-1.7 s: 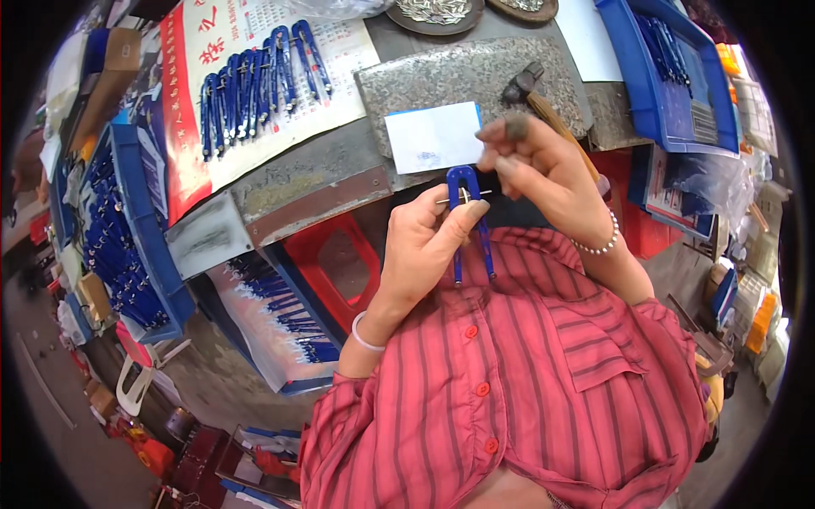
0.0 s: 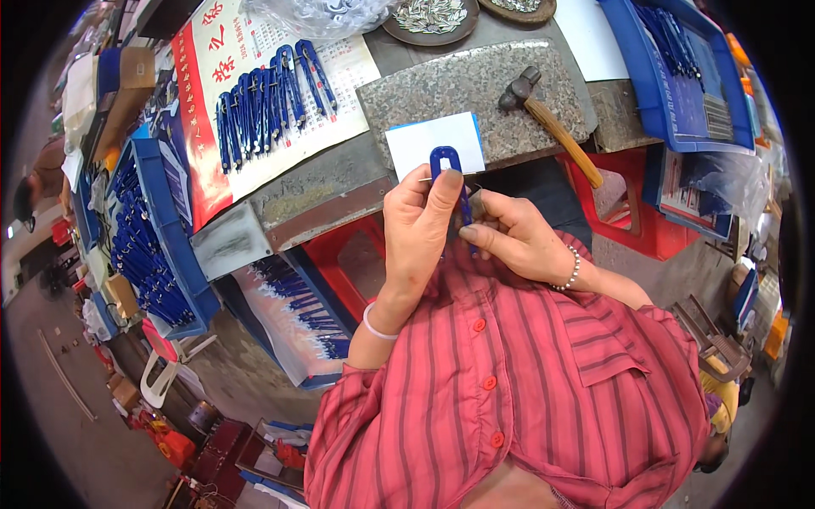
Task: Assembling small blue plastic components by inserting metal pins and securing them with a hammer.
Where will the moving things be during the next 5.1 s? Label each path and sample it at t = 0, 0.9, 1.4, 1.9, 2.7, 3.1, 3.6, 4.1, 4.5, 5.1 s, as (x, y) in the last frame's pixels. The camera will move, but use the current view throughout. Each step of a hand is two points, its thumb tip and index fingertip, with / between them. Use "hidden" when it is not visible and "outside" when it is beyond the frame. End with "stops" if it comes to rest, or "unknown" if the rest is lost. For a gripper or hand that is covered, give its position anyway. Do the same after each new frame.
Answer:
blue U-shaped plastic component: (453, 191) (445, 198) (452, 192) (466, 178) (466, 210) (476, 189) (490, 148) (484, 143) (438, 154) (211, 123)
left hand: (457, 176)/(461, 181) (444, 183)/(447, 174) (449, 219)/(448, 207) (466, 207)/(470, 189) (456, 208)/(472, 198) (471, 203)/(466, 197) (482, 166)/(478, 163) (481, 161)/(479, 158) (432, 180)/(425, 166) (226, 126)/(224, 131)
right hand: (466, 229)/(476, 229) (456, 234)/(463, 232) (461, 224)/(460, 222) (475, 228)/(488, 213) (483, 221)/(480, 234) (487, 216)/(489, 225) (498, 171)/(501, 189) (495, 173)/(488, 185) (454, 196)/(455, 198) (420, 232)/(410, 223)

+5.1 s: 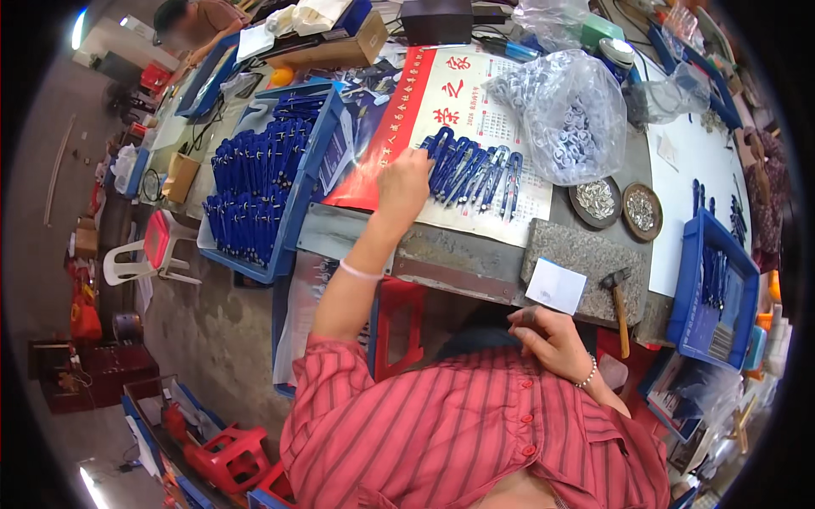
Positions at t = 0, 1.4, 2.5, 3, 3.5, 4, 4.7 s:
blue U-shaped plastic component: (425, 149) (414, 160) stops
blue U-shaped plastic component: hidden hidden hidden hidden (277, 208) (293, 266) (559, 333)
left hand: (431, 161)/(424, 162) (494, 274)/(491, 261) (272, 216)/(266, 200) (282, 217)/(271, 204) (275, 214)/(273, 205) (279, 253)/(276, 237) (554, 345)/(556, 331)
right hand: (520, 331)/(515, 322) (516, 347)/(528, 341) (526, 308)/(531, 294) (522, 309)/(530, 291) (519, 309)/(529, 292) (513, 354)/(512, 330) (544, 354)/(541, 341)

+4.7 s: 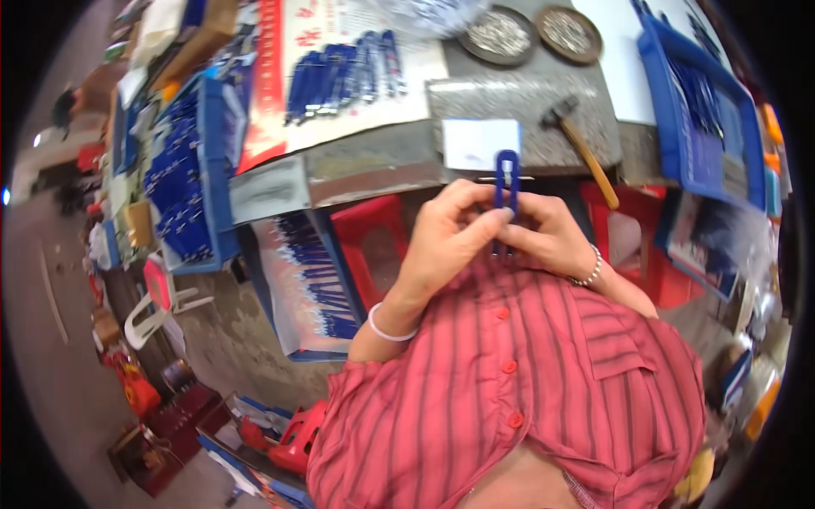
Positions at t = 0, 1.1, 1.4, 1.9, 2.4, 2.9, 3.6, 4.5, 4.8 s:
blue U-shaped plastic component: (507, 199) (507, 204) (509, 203) (508, 204) (508, 202) (510, 205) (504, 208) (498, 214) (497, 213)
left hand: (502, 215)/(503, 198) (504, 208)/(505, 205) (506, 206)/(508, 203) (510, 203)/(512, 202) (511, 202)/(515, 198) (513, 206)/(515, 197) (510, 194)/(512, 199) (505, 203)/(505, 205) (503, 200)/(505, 199)
right hand: (497, 230)/(492, 215) (505, 224)/(509, 231) (506, 221)/(512, 230) (507, 223)/(506, 225) (506, 221)/(512, 226) (508, 225)/(513, 232) (521, 203)/(520, 216) (525, 202)/(524, 188) (530, 197)/(526, 177)

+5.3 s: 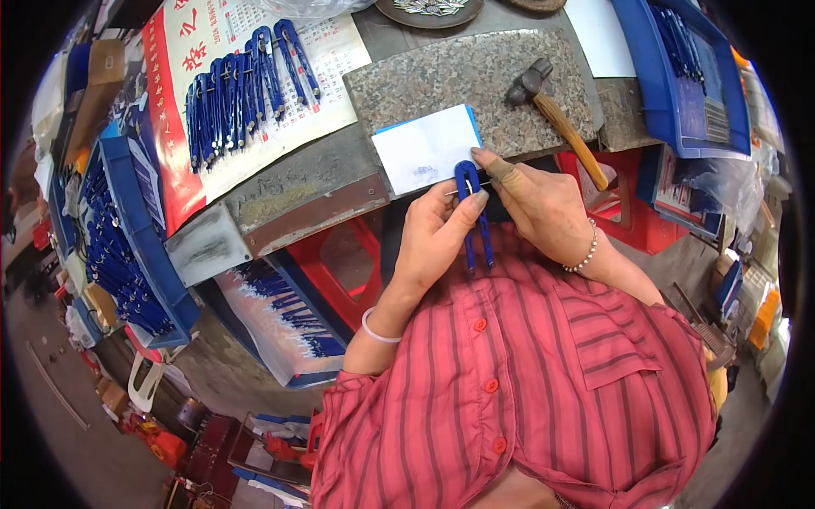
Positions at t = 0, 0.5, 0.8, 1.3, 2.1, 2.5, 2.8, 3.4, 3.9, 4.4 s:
right hand: (506, 189)/(484, 155) (482, 235)/(492, 243) (482, 233)/(495, 241) (479, 233)/(496, 242) (476, 234)/(496, 237) (474, 232)/(493, 235) (477, 233)/(494, 236) (611, 105)/(600, 92) outside outside

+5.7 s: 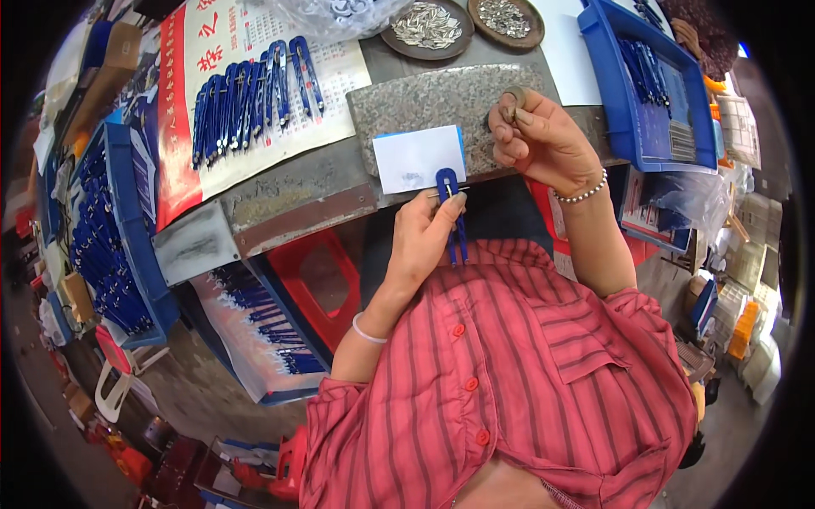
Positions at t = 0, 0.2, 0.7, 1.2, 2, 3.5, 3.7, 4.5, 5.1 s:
blue U-shaped plastic component: (452, 213) (440, 213) (424, 204) (415, 202) (414, 204) (423, 199) (425, 202) (402, 244) (406, 280)
wooden-handled hammer: (528, 149) (528, 149) (528, 149) (528, 149) (528, 149) (488, 192) (611, 250) (520, 139) (525, 142)
left hand: (459, 198)/(455, 211) (460, 199)/(456, 213) (463, 200)/(456, 214) (464, 199)/(455, 216) (464, 199)/(459, 213) (462, 197)/(459, 212) (463, 199)/(459, 217) (477, 208)/(468, 213) (467, 216)/(449, 219)
right hand: (526, 109)/(509, 110) (482, 161)/(483, 153) (462, 179)/(461, 170) (463, 180)/(467, 172) (469, 180)/(463, 164) (508, 224)/(496, 178) (527, 235)/(523, 177) (524, 172)/(517, 142) (474, 159)/(461, 142)

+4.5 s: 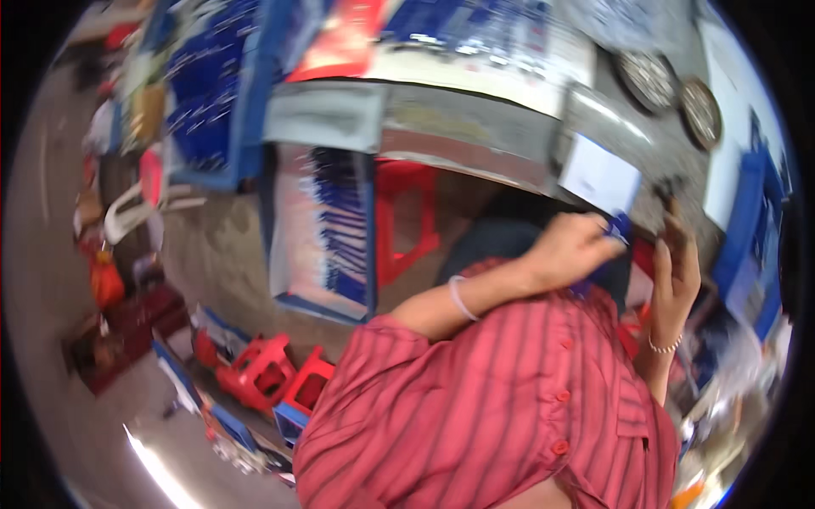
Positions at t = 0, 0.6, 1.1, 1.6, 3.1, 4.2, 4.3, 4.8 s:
blue U-shaped plastic component: (609, 242) (593, 257) (580, 235) (594, 233) (578, 213) (387, 8) stops
left hand: (616, 247)/(602, 246) (618, 250)/(596, 241) (600, 231)/(585, 224) (583, 245)/(582, 235) (576, 221)/(570, 219) unknown
right hand: (662, 244)/(671, 217) (642, 208)/(638, 187) (593, 244)/(585, 233) (580, 262)/(577, 259) (571, 248)/(574, 251) (568, 264)/(561, 256) (558, 266)/(552, 259) (546, 272)/(544, 257)

